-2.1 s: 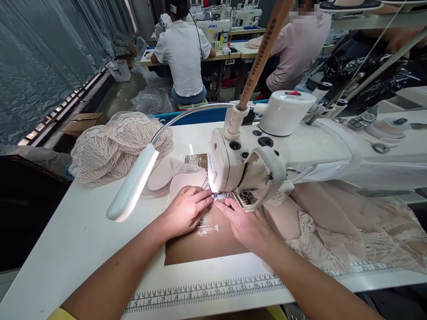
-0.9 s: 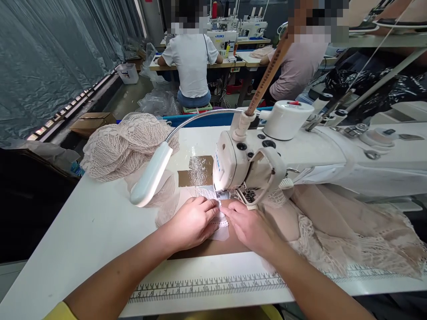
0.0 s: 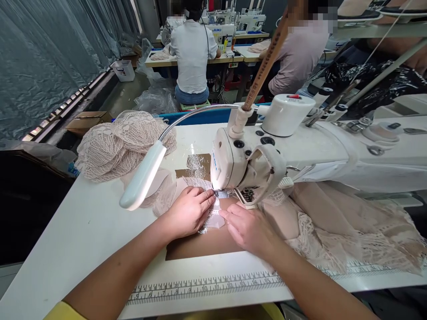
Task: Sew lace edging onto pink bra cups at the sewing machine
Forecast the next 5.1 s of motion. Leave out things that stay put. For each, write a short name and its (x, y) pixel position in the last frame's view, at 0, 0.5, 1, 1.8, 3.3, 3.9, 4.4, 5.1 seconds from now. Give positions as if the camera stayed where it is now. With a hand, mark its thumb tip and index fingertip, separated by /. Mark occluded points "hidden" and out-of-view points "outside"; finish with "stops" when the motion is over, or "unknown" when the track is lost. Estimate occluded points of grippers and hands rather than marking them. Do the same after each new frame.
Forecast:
pink lace bra cup: (189, 197) (187, 191) (181, 184) (183, 202) (190, 257) (192, 259) (194, 264) (211, 271)
metal thread snips: hidden hidden hidden (247, 216) (215, 225) (210, 225) (205, 217) (214, 226)
left hand: (211, 209)/(217, 199) (207, 211)/(218, 203) (201, 201)/(213, 192) (196, 221)/(204, 226) (198, 230)/(202, 226) (200, 234)/(197, 235) (205, 237)/(197, 240) (191, 228)/(199, 209)
right hand: (231, 218)/(220, 213) (231, 215)/(218, 208) (230, 213)/(216, 201) (259, 227)/(245, 214) (208, 230)/(201, 219) (208, 231)/(202, 225) (204, 226)/(203, 220) (205, 231)/(212, 236)

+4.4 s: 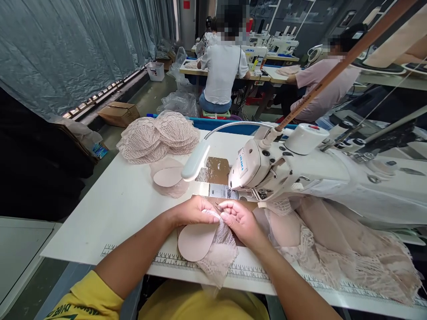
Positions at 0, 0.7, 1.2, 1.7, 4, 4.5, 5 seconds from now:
pink lace bra cup: (205, 244) (219, 252) (214, 250) (215, 252) hidden (247, 268) (247, 268)
pink lace bra cup: (169, 176) (169, 176) (169, 176) (169, 176) hidden (200, 226) (198, 236)
metal thread snips: (221, 209) (227, 218) (231, 217) (230, 222) hidden (229, 207) (225, 209)
left hand: (221, 222)/(212, 225) (210, 213)/(217, 201) (220, 220)/(209, 222) (222, 223)/(217, 229) unknown
right hand: (220, 215)/(217, 211) (219, 220)/(223, 226) (224, 219)/(222, 213) (223, 224)/(218, 220) unknown

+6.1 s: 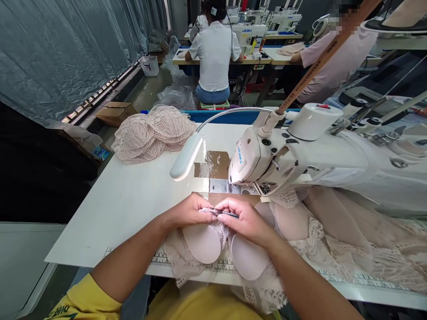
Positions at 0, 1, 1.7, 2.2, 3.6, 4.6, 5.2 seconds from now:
pink lace bra cup: (254, 264) (254, 264) (254, 264) (254, 264) (254, 264) (254, 264) (244, 252)
pink lace bra cup: (202, 242) (191, 237) (195, 237) (196, 240) (202, 240) (200, 242) (176, 252)
metal thread snips: (225, 213) (220, 211) (221, 211) (218, 209) (225, 210) (223, 204) (277, 240)
left hand: (219, 219)/(208, 223) (203, 214)/(199, 212) (212, 211)/(210, 214) (214, 215)/(207, 219) (208, 220)/(211, 208) (215, 218)/(212, 218) (173, 241)/(167, 250)
right hand: (219, 216)/(215, 213) (211, 215)/(210, 211) (215, 214)/(211, 208) (215, 211)/(213, 211) (215, 210)/(217, 215) (226, 208)/(222, 206) (260, 238)/(259, 239)

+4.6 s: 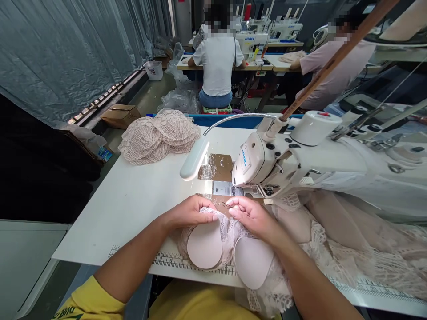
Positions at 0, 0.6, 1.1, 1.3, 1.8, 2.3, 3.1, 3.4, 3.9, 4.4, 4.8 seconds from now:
pink lace bra cup: (256, 265) (248, 253) (160, 125) (172, 115) (175, 124) stops
pink lace bra cup: (205, 243) (182, 250) (122, 137) (134, 133) (140, 137) stops
metal thread snips: (227, 205) (281, 243) (284, 238) (286, 236) (288, 233) (393, 259) (350, 271) (398, 290) (224, 292) (176, 281) (240, 241)
pink lace bra cup: hidden hidden hidden hidden hidden hidden (284, 239) (214, 259) (134, 243) stops
pink lace bra cup: hidden hidden hidden hidden hidden (309, 252) (277, 319) outside (176, 273) (179, 295) (125, 266)
left hand: (219, 219)/(216, 219) (179, 240)/(173, 248) (93, 129)/(109, 116) (135, 135)/(142, 122) unknown
right hand: (230, 210)/(226, 208) (264, 238)/(262, 240) (161, 138)/(154, 124) (170, 136)/(163, 126) (278, 230)/(278, 216) (363, 239)/(362, 247) (333, 260)/(316, 243) (373, 272)/(361, 251) (215, 283)/(198, 265) (183, 278)/(181, 268) (239, 241)/(233, 226)

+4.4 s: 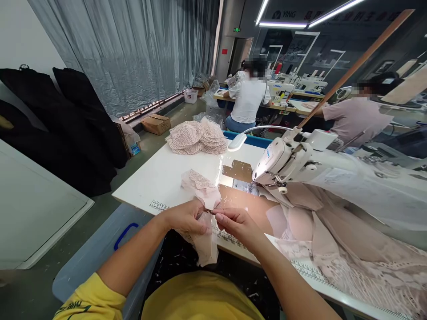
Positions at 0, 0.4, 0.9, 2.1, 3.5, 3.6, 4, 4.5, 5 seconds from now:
metal thread snips: (212, 212) (254, 218) hidden (283, 229) stops
pink lace bra cup: (201, 188) (201, 188) (216, 195) (257, 267) (245, 226) (247, 222) (246, 225) (243, 215) (245, 213)
pink lace bra cup: (203, 238) (158, 216) (160, 185) stops
left hand: (216, 234)/(221, 228) (182, 192)/(186, 189) (219, 222)/(222, 223) (254, 285)/(261, 245) (246, 242)/(245, 222) (243, 250)/(243, 234) (234, 240)/(236, 207) (239, 220)/(237, 219) (245, 210)/(237, 215)
right hand: (215, 215)/(207, 219) (253, 220)/(248, 212) (255, 231)/(252, 210) (246, 269)/(242, 267) (247, 227)/(249, 238) (260, 221)/(260, 232) (246, 237)/(249, 239) (243, 214)/(245, 223) (246, 209)/(244, 212)

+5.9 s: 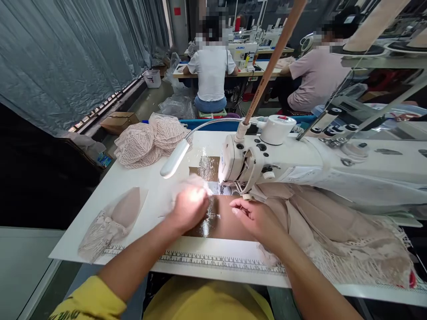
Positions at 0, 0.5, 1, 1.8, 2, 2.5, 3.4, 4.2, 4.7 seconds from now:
pink lace bra cup: (189, 193) (199, 197) (202, 213) (205, 194) (205, 193) (204, 187) (169, 217) stops
pink lace bra cup: (111, 224) (111, 224) (111, 224) (111, 224) (111, 224) (111, 224) (124, 244) (209, 266) (212, 268)
left hand: (207, 201)/(201, 207) (221, 206)/(215, 213) (205, 185)/(206, 184) (221, 197)/(228, 194) (218, 198)/(227, 192) (214, 194)/(220, 187) (111, 240)/(114, 242) (193, 225)/(194, 221) (195, 288)/(199, 234)
right hand: (236, 208)/(231, 210) (229, 213)/(223, 215) (232, 211)/(221, 210) (233, 206)/(223, 196) (234, 207)/(223, 194) (235, 208)/(222, 197) (215, 234)/(210, 212) (227, 258)/(218, 242) (224, 299)/(225, 299)

